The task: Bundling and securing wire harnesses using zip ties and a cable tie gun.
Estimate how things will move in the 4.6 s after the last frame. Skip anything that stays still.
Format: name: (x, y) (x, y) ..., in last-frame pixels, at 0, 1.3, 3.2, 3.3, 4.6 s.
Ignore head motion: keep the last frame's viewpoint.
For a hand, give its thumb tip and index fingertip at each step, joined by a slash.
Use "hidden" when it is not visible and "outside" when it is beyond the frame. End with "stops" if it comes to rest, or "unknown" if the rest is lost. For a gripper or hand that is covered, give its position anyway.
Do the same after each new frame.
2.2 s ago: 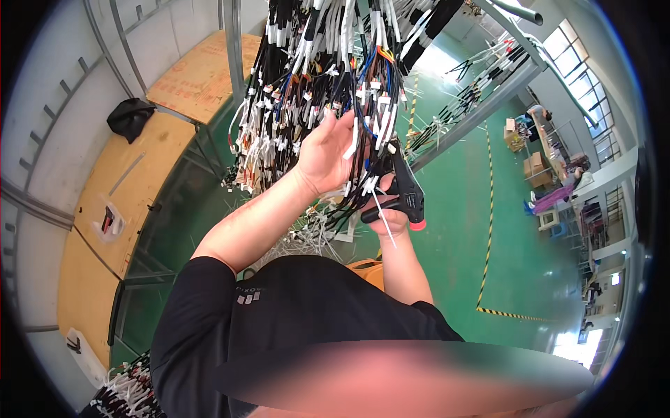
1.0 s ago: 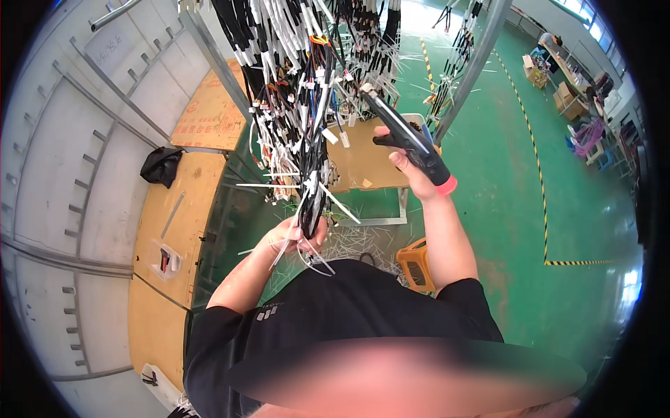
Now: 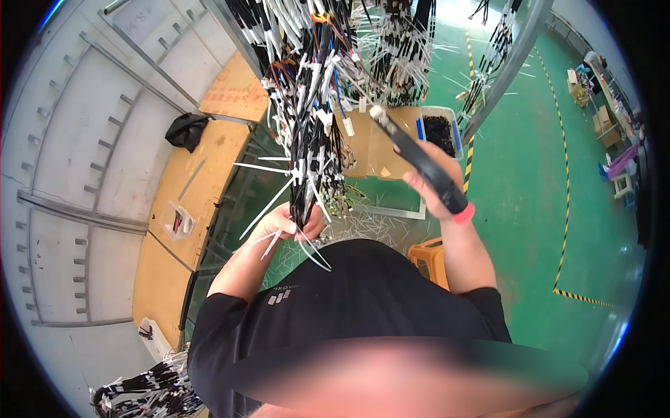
black cable tie gun with red knob: (427, 169) (391, 108) (411, 181) (410, 183) (438, 259)
black wire harness with white zip ties: (305, 167) (305, 161) (316, 167) (318, 167) (289, 214)
left hand: (295, 229)/(301, 230) (294, 237)/(296, 239) (304, 233)/(306, 229) (305, 232)/(309, 229) (248, 259)/(302, 249)
right hand: (403, 175)/(407, 146) (366, 124)/(361, 89) (381, 193)/(385, 169) (380, 199)/(384, 176) (414, 272)/(418, 250)

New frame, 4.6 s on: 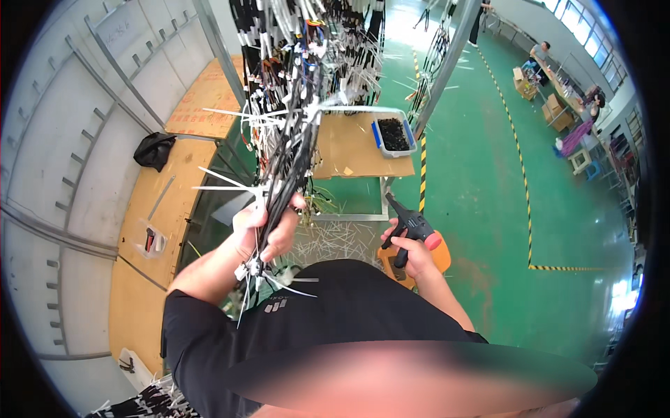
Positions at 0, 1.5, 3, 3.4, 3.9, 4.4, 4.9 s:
black cable tie gun with red knob: (412, 224) (315, 99) (335, 98) (325, 99) (318, 96) (331, 94) (356, 147)
black wire harness with white zip ties: (287, 167) (247, 57) (242, 113) (253, 105) (244, 101) (233, 114) (225, 125)
left hand: (251, 212)/(299, 202) (194, 118)/(207, 108) (218, 153)/(241, 155) (223, 150)/(248, 151) (209, 150)/(238, 150) (203, 155)/(228, 163) (197, 167)/(229, 180)
right hand: (393, 239)/(392, 221) (296, 110)/(284, 81) (312, 111)/(306, 80) (301, 108)/(295, 77) (295, 108)/(292, 76) (306, 101)/(302, 112) (331, 156)/(330, 133)

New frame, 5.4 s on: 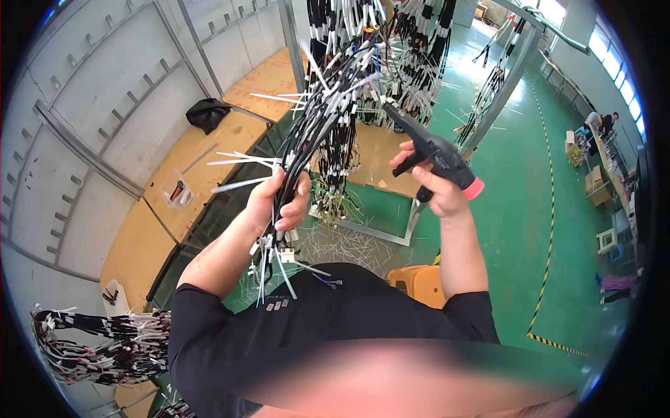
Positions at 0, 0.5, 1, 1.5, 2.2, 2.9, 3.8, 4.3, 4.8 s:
black cable tie gun with red knob: (438, 155) (461, 129) (427, 147) (415, 170) (437, 157) (416, 146) (414, 143) (405, 181) (355, 206)
black wire harness with white zip ties: (304, 141) (334, 155) (342, 156) (340, 158) (316, 153) (326, 153) (339, 157) (319, 150) (328, 157)
left hand: (277, 164)/(301, 192) (331, 194)/(327, 200) (329, 190)/(326, 185) (327, 194)/(320, 185) (307, 185)/(302, 190) (319, 189)/(311, 192) (317, 192)/(329, 174) (313, 191)/(314, 170) (333, 202)/(327, 184)
right hand: (414, 171)/(405, 146) (443, 154)/(432, 121) (418, 170)/(414, 155) (404, 183)/(398, 154) (416, 171)/(415, 145) (396, 167)/(387, 144) (395, 165)/(392, 151) (404, 176)/(403, 160) (371, 198)/(365, 183)

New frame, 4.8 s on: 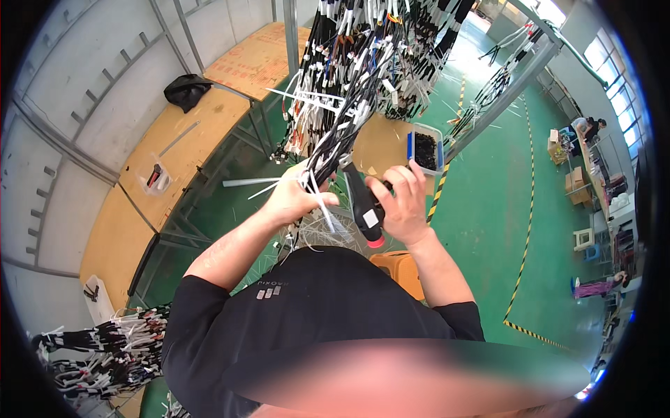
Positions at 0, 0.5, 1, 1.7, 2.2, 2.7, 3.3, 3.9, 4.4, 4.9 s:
black cable tie gun with red knob: (362, 204) (424, 209) (379, 214) (393, 211) (439, 227) (440, 153) (390, 144) (379, 169) (355, 200) (424, 152)
black wire harness with white zip ties: (333, 148) (336, 157) (357, 160) (350, 162) (359, 151) (339, 142) (337, 143) (333, 143) (340, 147) (334, 143)
left hand: (338, 199)/(330, 177) (305, 207)/(356, 175) (339, 230)/(368, 180) (343, 217)/(350, 216) (347, 186)/(344, 186) (307, 165)/(306, 163) (309, 167)/(308, 164) (306, 166)/(305, 163) (307, 173)/(309, 169) (302, 168)/(301, 164)
right hand: (379, 195)/(374, 180) (402, 212)/(415, 193) (360, 235)/(348, 203) (378, 230)/(373, 210) (421, 241)/(426, 219) (419, 172)/(420, 151) (379, 165)/(385, 151) (387, 176)/(380, 146) (369, 192)/(360, 169) (407, 171)/(410, 152)

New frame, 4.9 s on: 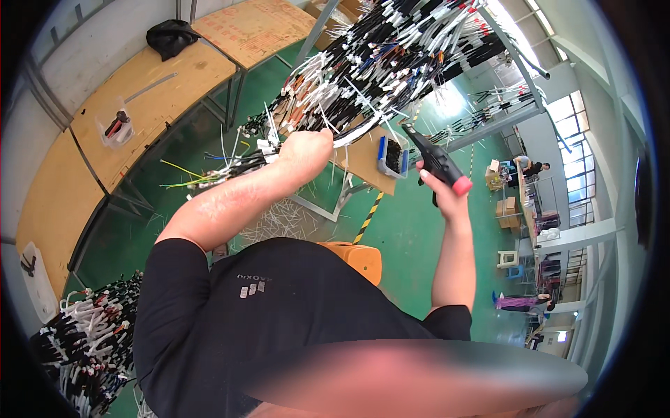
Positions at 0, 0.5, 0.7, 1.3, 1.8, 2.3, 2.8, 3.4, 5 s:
black cable tie gun with red knob: (438, 162) (428, 141) (428, 138) (403, 169) (404, 188) (407, 184) (429, 174) (450, 128) (453, 123)
black wire harness with white zip ties: (356, 133) (353, 130) (354, 130) (356, 133) (360, 138) (370, 151) (370, 147) (372, 145) (375, 141)
left hand: (317, 148)/(317, 144) (316, 147)/(316, 142) (317, 148)/(318, 143) (320, 149)/(319, 145) (339, 166)/(335, 163) (357, 174)/(354, 184) (356, 165)/(363, 169) (357, 164)/(365, 166) (353, 164)/(352, 159)
right hand: (421, 173)/(424, 158) (417, 159)/(421, 152) (416, 158)/(422, 150) (400, 172)/(408, 170) (398, 190)/(405, 177) (411, 186)/(417, 168) (416, 185)/(415, 170) (439, 148)/(436, 131) (439, 145)/(440, 134)

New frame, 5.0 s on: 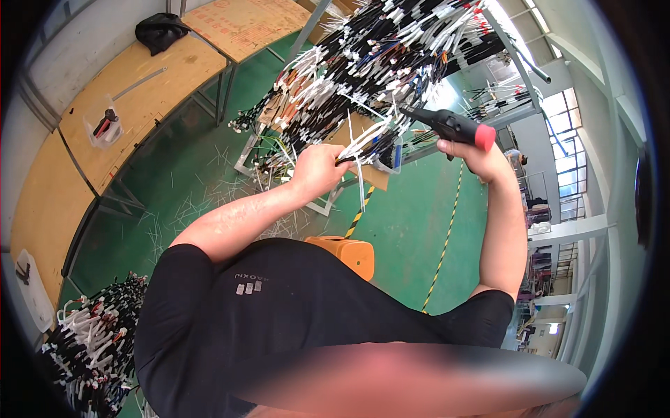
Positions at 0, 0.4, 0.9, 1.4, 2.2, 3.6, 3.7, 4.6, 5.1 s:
black cable tie gun with red knob: (453, 125) (451, 126) (458, 128) (461, 129) (460, 125) (441, 132) (439, 137) (420, 203) (388, 184)
black wire harness with white zip ties: (373, 141) (386, 146) (394, 152) (396, 151) (403, 154) (396, 152) (396, 151) (366, 138) (367, 117)
left hand: (351, 164)/(349, 159) (366, 170)/(364, 170) (377, 171)/(383, 173) (383, 176)/(386, 174) (396, 176)/(398, 176) (386, 175)/(379, 172) (386, 175)/(378, 172) (352, 147)/(351, 155) (343, 157)/(348, 94)
right hand: (438, 147)/(439, 135) (445, 153)/(446, 146) (456, 155)/(457, 149) (458, 158)/(458, 149) (463, 156)/(461, 148) (443, 157)/(446, 149) (440, 158)/(446, 151) (401, 203)/(409, 187) (370, 185)/(374, 164)

